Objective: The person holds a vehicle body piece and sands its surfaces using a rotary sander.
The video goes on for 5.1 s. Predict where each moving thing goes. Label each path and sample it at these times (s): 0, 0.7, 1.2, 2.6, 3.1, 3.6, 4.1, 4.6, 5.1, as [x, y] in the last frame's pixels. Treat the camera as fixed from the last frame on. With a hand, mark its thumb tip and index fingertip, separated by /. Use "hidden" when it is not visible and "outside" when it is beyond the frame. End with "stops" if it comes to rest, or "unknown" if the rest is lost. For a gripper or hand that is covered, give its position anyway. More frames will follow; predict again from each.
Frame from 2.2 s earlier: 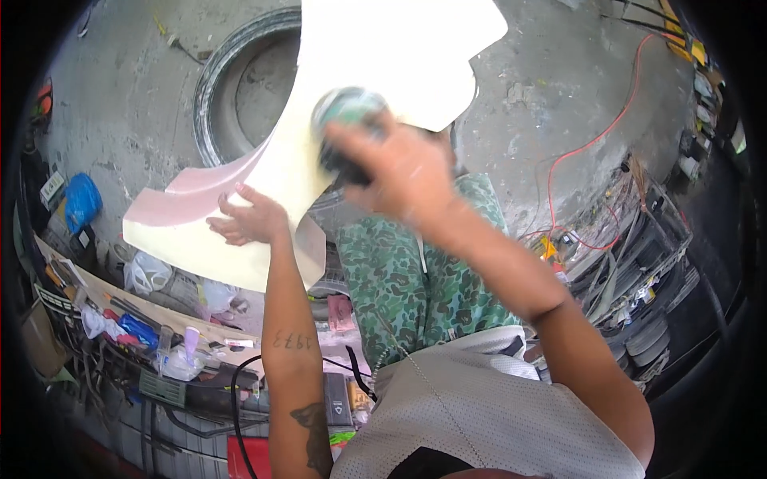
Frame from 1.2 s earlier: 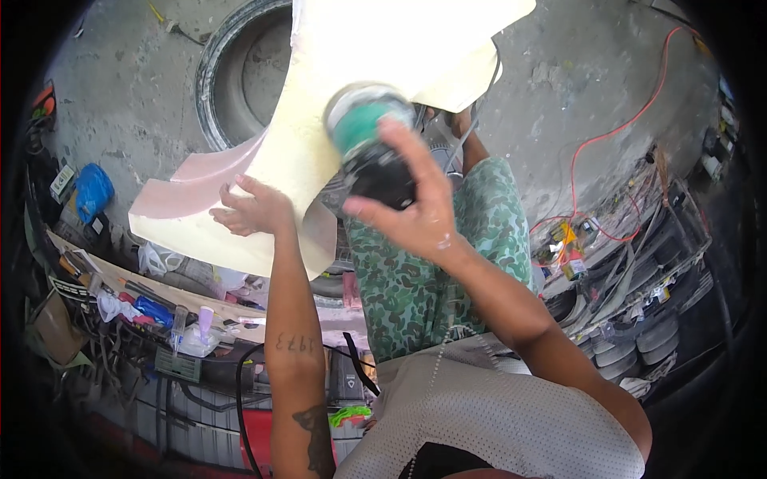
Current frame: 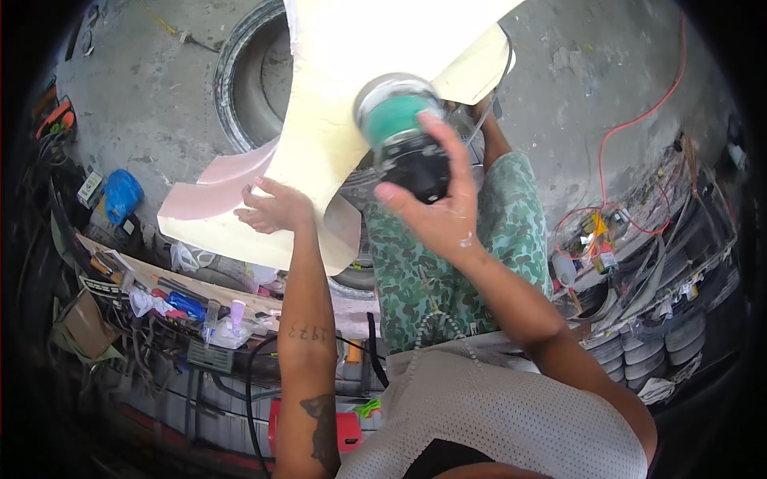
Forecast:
green and black rotary sander: [403, 134] [366, 132] [330, 164] [297, 111] [293, 175] [306, 196] [332, 185] [341, 168] [343, 184]
left hand: [255, 179]/[243, 191] [269, 172]/[251, 182] [276, 254]/[265, 267] [254, 178]/[249, 178] [252, 180]/[249, 180] [252, 179]/[247, 179] [252, 176]/[246, 177] [252, 176]/[244, 176] [249, 181]/[246, 184]
right hand: [380, 193]/[424, 119] [383, 180]/[372, 101] [342, 195]/[318, 125] [294, 131]/[296, 53] [310, 203]/[287, 144] [331, 230]/[301, 179] [362, 220]/[330, 171] [369, 200]/[342, 145] [364, 215]/[341, 157]

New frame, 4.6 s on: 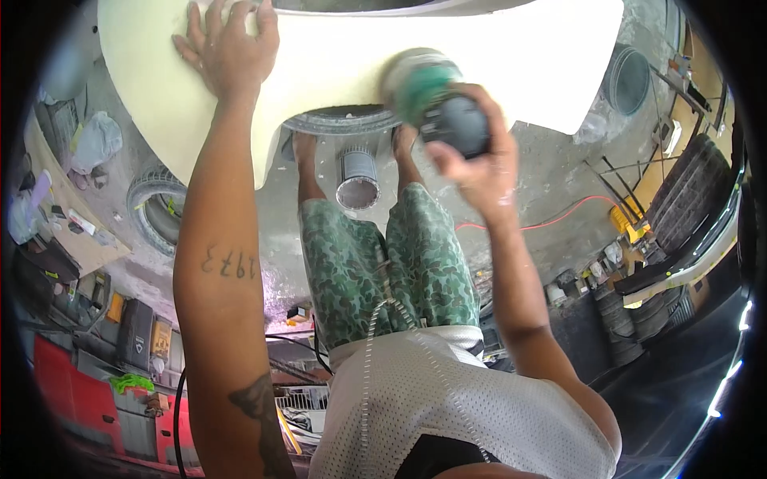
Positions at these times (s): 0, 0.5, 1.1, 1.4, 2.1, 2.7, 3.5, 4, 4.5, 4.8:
green and black rotary sander: [435, 102] [421, 113] [437, 95] [500, 62] [468, 64] [496, 111] [441, 133] [431, 83] [429, 86] [480, 93]
right hand: [431, 146]/[459, 91] [408, 153]/[453, 97] [421, 125]/[473, 84] [513, 73]/[556, 56] [457, 81]/[505, 51] [498, 139]/[539, 116] [428, 178]/[466, 131] [411, 122]/[460, 66] [420, 126]/[467, 66] [481, 119]/[529, 81]

